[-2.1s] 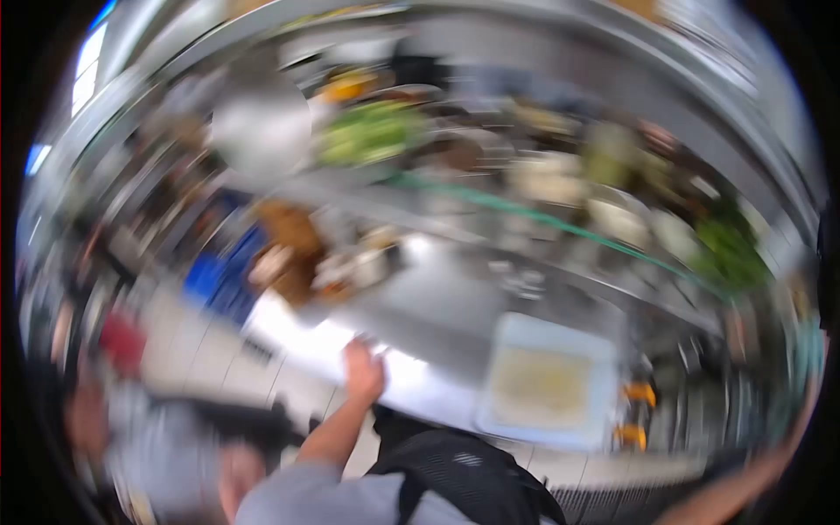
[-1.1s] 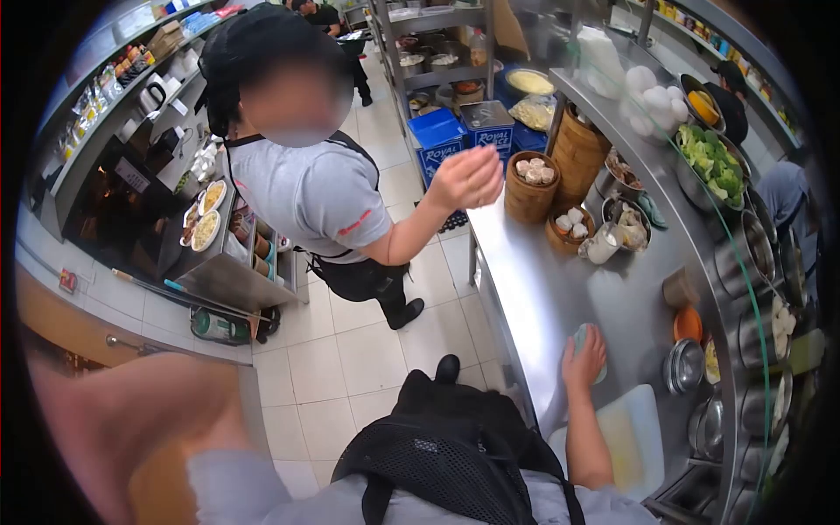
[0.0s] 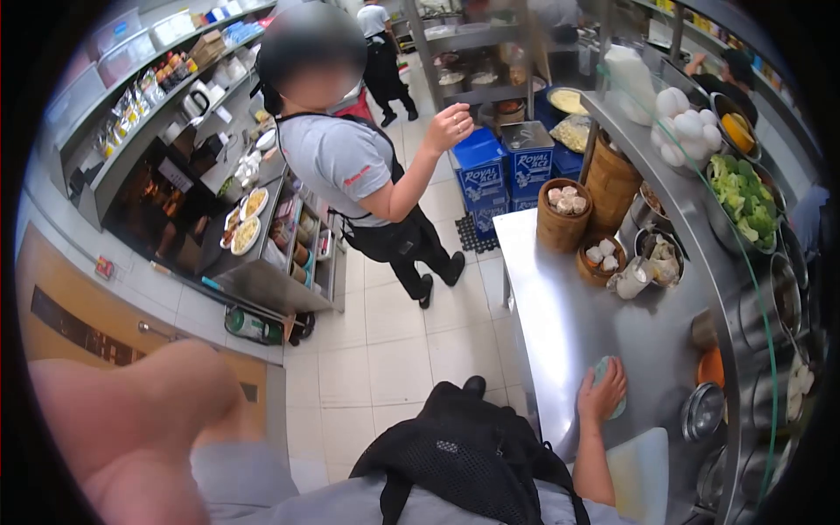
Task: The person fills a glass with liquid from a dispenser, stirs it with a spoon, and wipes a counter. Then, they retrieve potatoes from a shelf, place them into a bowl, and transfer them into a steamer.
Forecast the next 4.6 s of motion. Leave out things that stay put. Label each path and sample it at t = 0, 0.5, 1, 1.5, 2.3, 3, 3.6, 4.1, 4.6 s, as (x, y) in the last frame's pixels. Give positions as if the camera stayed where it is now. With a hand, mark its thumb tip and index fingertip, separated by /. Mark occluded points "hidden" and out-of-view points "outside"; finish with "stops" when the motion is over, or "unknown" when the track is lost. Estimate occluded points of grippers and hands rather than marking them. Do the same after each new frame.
right hand: (594, 372)/(613, 359) (594, 371)/(612, 359) (593, 372)/(611, 359) (594, 374)/(613, 362) (594, 373)/(611, 361) (587, 367)/(609, 360) (417, 398)/(425, 401) (489, 520)/(481, 517) outside

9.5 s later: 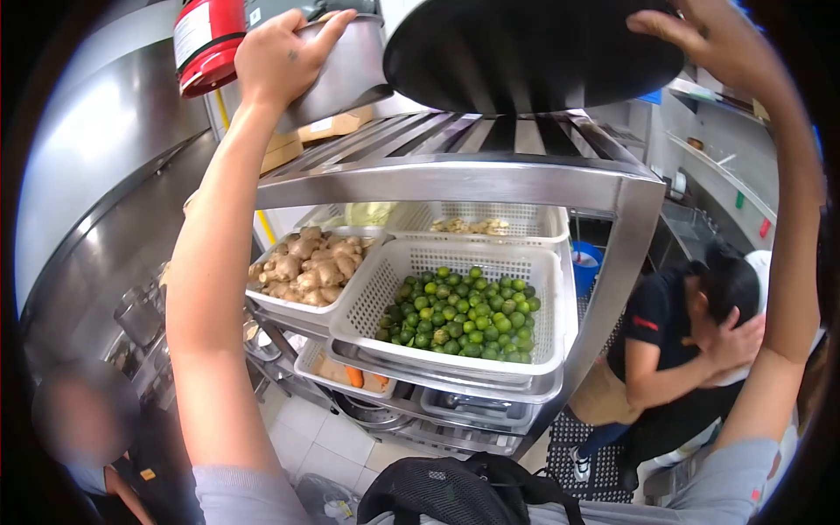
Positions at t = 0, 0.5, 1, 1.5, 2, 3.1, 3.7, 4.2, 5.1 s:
round black tray: (532, 52) (484, 99) (444, 143) (444, 143) hidden hidden hidden hidden hidden
steel pot of potatoes: (335, 68) (285, 112) (140, 485) outside outside outside stops

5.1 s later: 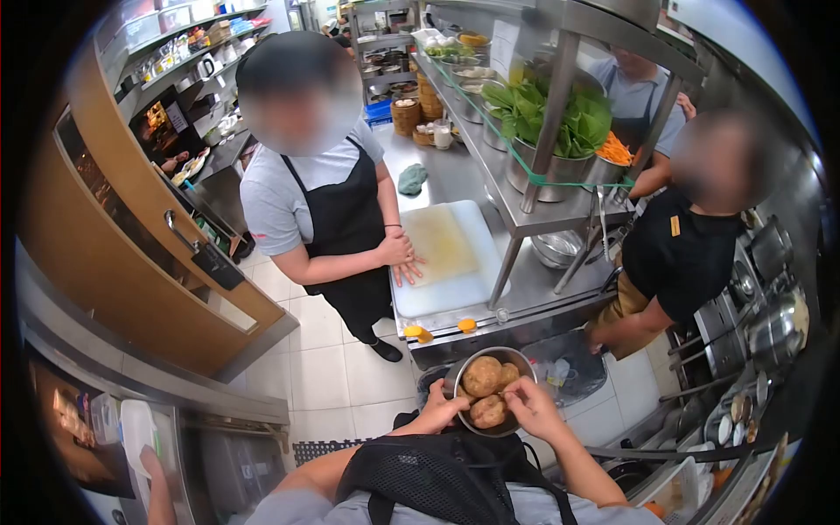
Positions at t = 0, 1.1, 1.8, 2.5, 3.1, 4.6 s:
steel pot of potatoes: (493, 391) (487, 383) (492, 376) (474, 374) (473, 378) (478, 382)
left hand: (469, 402)/(443, 382) (459, 400)/(440, 380) (463, 394)/(453, 375) (452, 395)/(460, 388) (450, 399)/(456, 390) (453, 402)/(451, 389)
right hand: (506, 398)/(508, 395) (493, 404)/(498, 390) (506, 385)/(504, 385) (539, 385)/(545, 368) (533, 380)/(537, 368) (447, 378)/(464, 361)

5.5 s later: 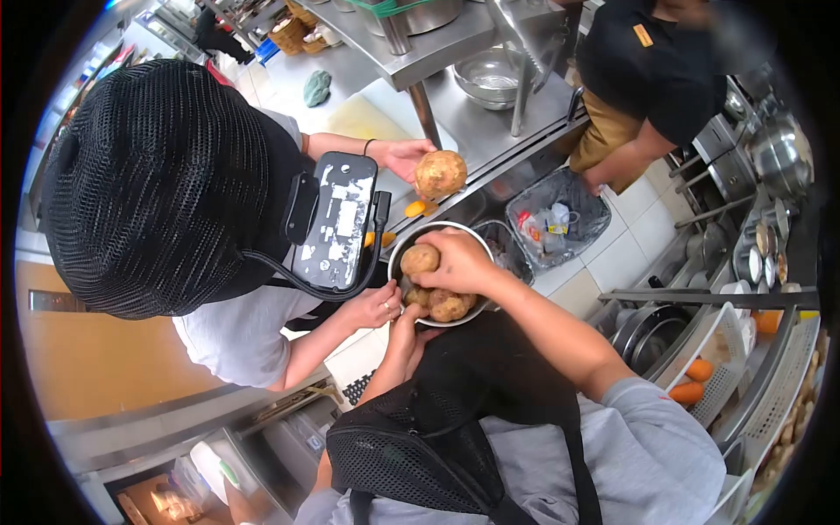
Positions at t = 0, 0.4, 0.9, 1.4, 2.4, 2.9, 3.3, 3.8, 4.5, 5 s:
steel pot of potatoes: (441, 274) (441, 271) (441, 273) (441, 270) (438, 266) (454, 268) (493, 255) (593, 249) hidden hidden
mottled orange-brown potato: (420, 261) (497, 235) (512, 239) (515, 255) (465, 215) (484, 222) (621, 235) (617, 346) hidden (651, 435)
left hand: (423, 311)/(427, 294) (427, 309)/(433, 288) (425, 310)/(426, 288) (425, 307)/(429, 286) (427, 297)/(435, 280) (438, 298)/(445, 281) (456, 275)/(473, 263) (527, 235)/(550, 248) unknown
right hand: (420, 278)/(424, 246) (516, 218)/(476, 228) (530, 231)/(503, 216) (511, 220)/(498, 232) (475, 178)/(438, 219) (498, 184)/(451, 216) (637, 214)/(614, 207) (638, 335)/(634, 276) unknown

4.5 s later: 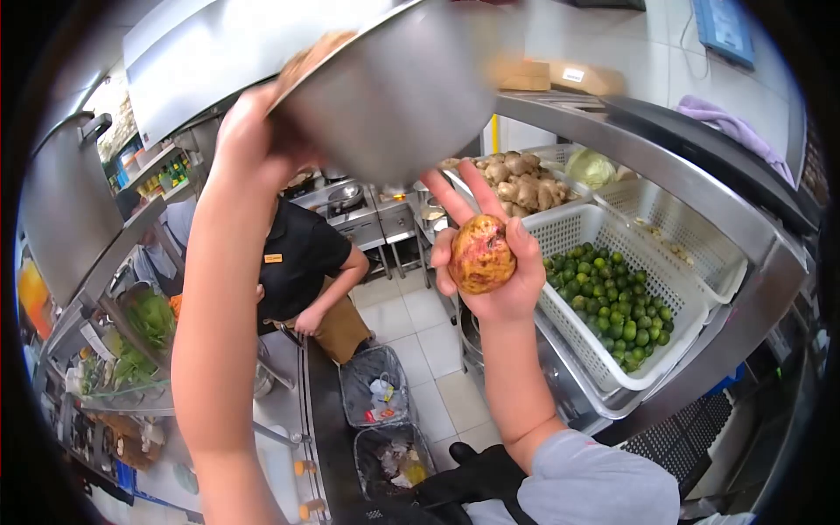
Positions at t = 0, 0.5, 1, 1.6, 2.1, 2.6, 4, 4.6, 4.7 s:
steel pot of potatoes: (387, 94) (544, 64) (454, 96) hidden hidden hidden hidden hidden hidden
mottled orange-brown potato: (480, 255) (444, 341) (413, 362) (418, 370) hidden hidden hidden (353, 209) (355, 194)
left hand: (291, 76)/(319, 73) (516, 2)/(519, 27) (399, 126)/(385, 87) (328, 449)/(359, 436) (319, 341)/(344, 335) (340, 306)/(354, 307) (323, 281)/(320, 289) (335, 287)/(338, 291) (323, 232)/(326, 237)
right hand: (524, 221)/(466, 160) (445, 313)/(424, 306) (413, 338)/(399, 347) (406, 365)/(410, 370) (417, 369)/(424, 366) (416, 351)/(421, 349) (381, 278)/(385, 275) (351, 210)/(351, 214) (352, 195)/(352, 197)

